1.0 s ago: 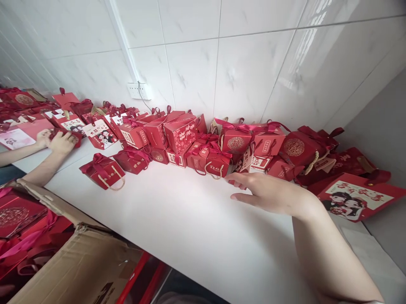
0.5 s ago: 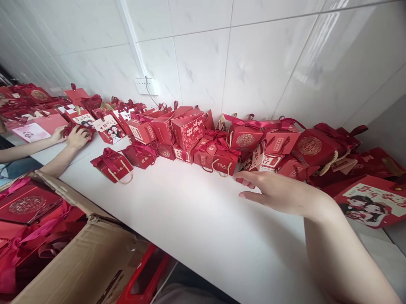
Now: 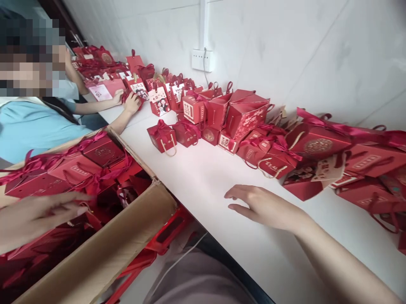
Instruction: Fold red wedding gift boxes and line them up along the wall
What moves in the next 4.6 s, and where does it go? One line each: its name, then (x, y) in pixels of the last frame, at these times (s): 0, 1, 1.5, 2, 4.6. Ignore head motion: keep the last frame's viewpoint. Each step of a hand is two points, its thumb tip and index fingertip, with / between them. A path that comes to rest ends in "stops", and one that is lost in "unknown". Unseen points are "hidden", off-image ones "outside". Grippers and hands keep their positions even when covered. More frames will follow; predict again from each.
small red gift box with white printed card: hidden (128, 193) (129, 192) (116, 196) (134, 197)
left hand: (82, 202)/(86, 195) (123, 202)/(137, 193) (123, 206)/(139, 198) (118, 192)/(128, 189) (104, 220)/(80, 241)
right hand: (232, 205)/(226, 202) (167, 201)/(145, 196) (167, 199)/(145, 195) (169, 199)/(144, 195) (173, 196)/(161, 192)

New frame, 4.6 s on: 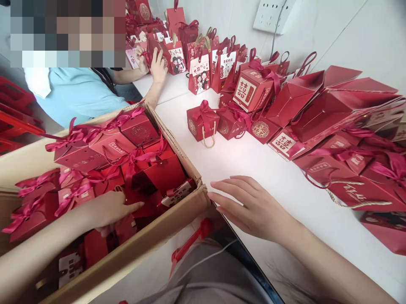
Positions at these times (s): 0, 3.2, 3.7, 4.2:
left hand: (138, 203)/(117, 222) (334, 186)/(327, 185) (338, 186)/(330, 187) (333, 186)/(328, 189)

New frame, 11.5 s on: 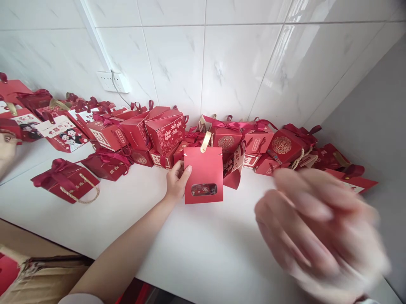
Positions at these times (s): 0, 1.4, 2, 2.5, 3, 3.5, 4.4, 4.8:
red window gift box with gold strap: (204, 175) (204, 184) (206, 187) (206, 188) (205, 188) (206, 188) (195, 175) (194, 176)
left hand: (191, 167)/(191, 168) (199, 171)/(197, 164) (203, 175)/(204, 173) (202, 174)/(201, 178) (200, 172)/(201, 173) (205, 178)/(205, 172) (176, 161)/(185, 164) (179, 163)/(187, 166)
right hand: (308, 193)/(290, 208) (214, 165)/(211, 160) (211, 168)/(211, 170) (209, 173)/(211, 175) (213, 167)/(207, 171) (208, 166)/(205, 170) (208, 169)/(203, 166) (196, 195)/(201, 175)

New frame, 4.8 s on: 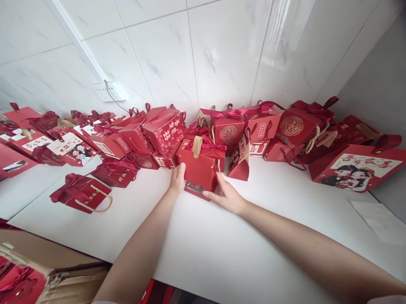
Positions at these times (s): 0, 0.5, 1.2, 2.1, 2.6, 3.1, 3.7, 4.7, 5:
red window gift box with gold strap: (199, 173) (213, 162) (212, 165) (201, 162) (190, 154) (200, 160) (212, 175) (205, 169) (205, 169)
left hand: (181, 161)/(191, 164) (201, 173)/(204, 166) (199, 173)/(202, 178) (187, 181)/(192, 173) (172, 171)/(186, 159) (188, 177)/(193, 174) (207, 183)/(204, 153) (194, 165)/(193, 172) (192, 164)/(192, 172)
right hand: (203, 192)/(205, 170) (228, 173)/(232, 160) (225, 166)/(217, 170) (224, 181)/(230, 184) (229, 180)/(226, 166) (234, 172)/(228, 165) (217, 185)/(223, 165) (214, 183)/(212, 167) (214, 182)/(212, 167)

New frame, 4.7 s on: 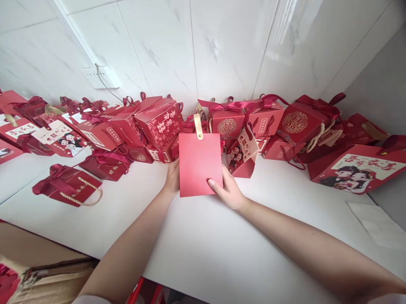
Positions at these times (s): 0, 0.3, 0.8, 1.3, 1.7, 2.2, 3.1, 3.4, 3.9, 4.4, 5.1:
red window gift box with gold strap: (200, 165) (201, 165) (196, 172) (199, 179) (201, 177) (202, 178) (201, 183) stops
left hand: (189, 161)/(188, 168) (187, 160)/(187, 168) (190, 162)/(187, 153) (200, 167)/(194, 157) (200, 166)/(195, 165) (201, 167)/(195, 165) (202, 168)/(197, 166) stops
right hand: (209, 180)/(208, 164) (209, 180)/(208, 163) (207, 179)/(216, 153) (188, 165)/(172, 154) (219, 159)/(216, 162) (224, 158)/(223, 162) (215, 176)/(197, 167) (219, 175)/(204, 169) (215, 170)/(208, 169) (218, 166)/(222, 171) (220, 166)/(224, 171)

